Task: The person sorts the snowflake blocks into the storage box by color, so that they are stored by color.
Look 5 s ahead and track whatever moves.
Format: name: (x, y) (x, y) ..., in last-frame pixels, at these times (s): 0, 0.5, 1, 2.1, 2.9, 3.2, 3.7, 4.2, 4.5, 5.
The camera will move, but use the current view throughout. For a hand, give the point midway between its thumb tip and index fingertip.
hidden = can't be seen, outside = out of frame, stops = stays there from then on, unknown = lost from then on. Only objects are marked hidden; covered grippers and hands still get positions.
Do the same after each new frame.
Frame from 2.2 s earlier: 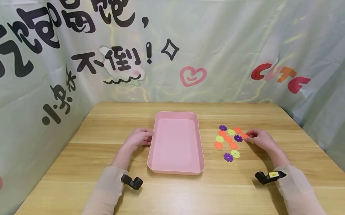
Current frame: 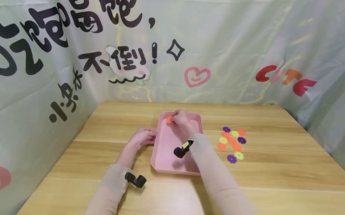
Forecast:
orange snowflake block: (241, 132) (241, 132) (241, 132) (241, 132) (241, 132) (241, 131) (242, 131) (241, 129) (231, 122) (204, 117)
right hand: (174, 119) (171, 122) (171, 121) (213, 113) (248, 128) (246, 131) (246, 132) (245, 126) (234, 120) (207, 116)

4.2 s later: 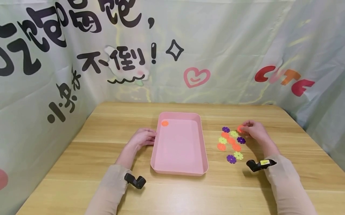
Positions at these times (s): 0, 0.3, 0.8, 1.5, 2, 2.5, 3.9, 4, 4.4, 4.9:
orange snowflake block: (240, 129) (231, 122) (203, 118) (173, 120) (172, 123) stops
right hand: (244, 127) (233, 120) (207, 116) (176, 119) (177, 123) (181, 124) (190, 108) (194, 108) (216, 115) (231, 135)

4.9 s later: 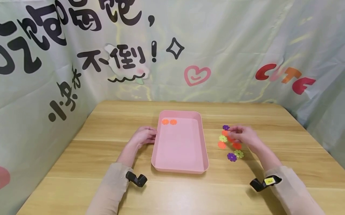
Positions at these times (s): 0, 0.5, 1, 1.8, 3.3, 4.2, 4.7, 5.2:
orange snowflake block: (222, 145) (222, 145) (221, 145) (225, 145) (185, 115) (181, 122) stops
right hand: (231, 133) (228, 146) (225, 147) (229, 143) (188, 114) (186, 122) stops

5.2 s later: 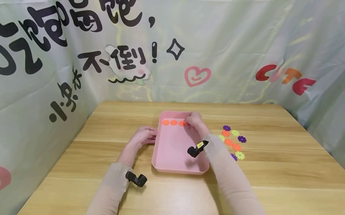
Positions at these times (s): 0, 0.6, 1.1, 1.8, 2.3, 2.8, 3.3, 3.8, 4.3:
orange snowflake block: (229, 142) (229, 142) (229, 142) (229, 142) (228, 142) (228, 140) (214, 125) (187, 117) (168, 123)
right hand: (188, 121) (198, 113) (224, 119) (232, 140) (232, 144) (233, 140) (219, 124) (191, 116) (171, 122)

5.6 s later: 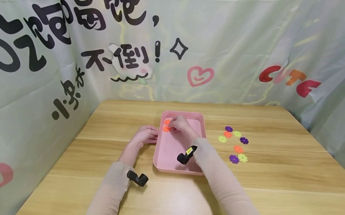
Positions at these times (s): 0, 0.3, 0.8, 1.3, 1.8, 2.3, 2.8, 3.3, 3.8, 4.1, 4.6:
orange snowflake block: (238, 149) (238, 149) (238, 149) (238, 149) (238, 149) (238, 149) (238, 149) (236, 143) (218, 131) (201, 124) (182, 120)
right hand: (172, 127) (174, 121) (192, 114) (214, 121) (239, 135) (242, 147) (240, 151) (239, 142) (222, 128) (205, 121) (184, 118)

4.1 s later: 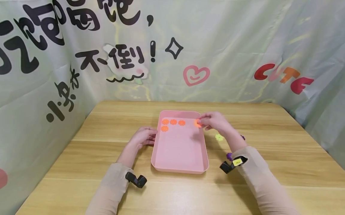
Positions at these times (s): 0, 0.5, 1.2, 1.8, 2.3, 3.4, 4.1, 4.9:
orange snowflake block: (198, 123) (178, 120) (172, 128) stops
right hand: (201, 120) (181, 118) (177, 127) (176, 128) (177, 124) (219, 121) (228, 130) (227, 133)

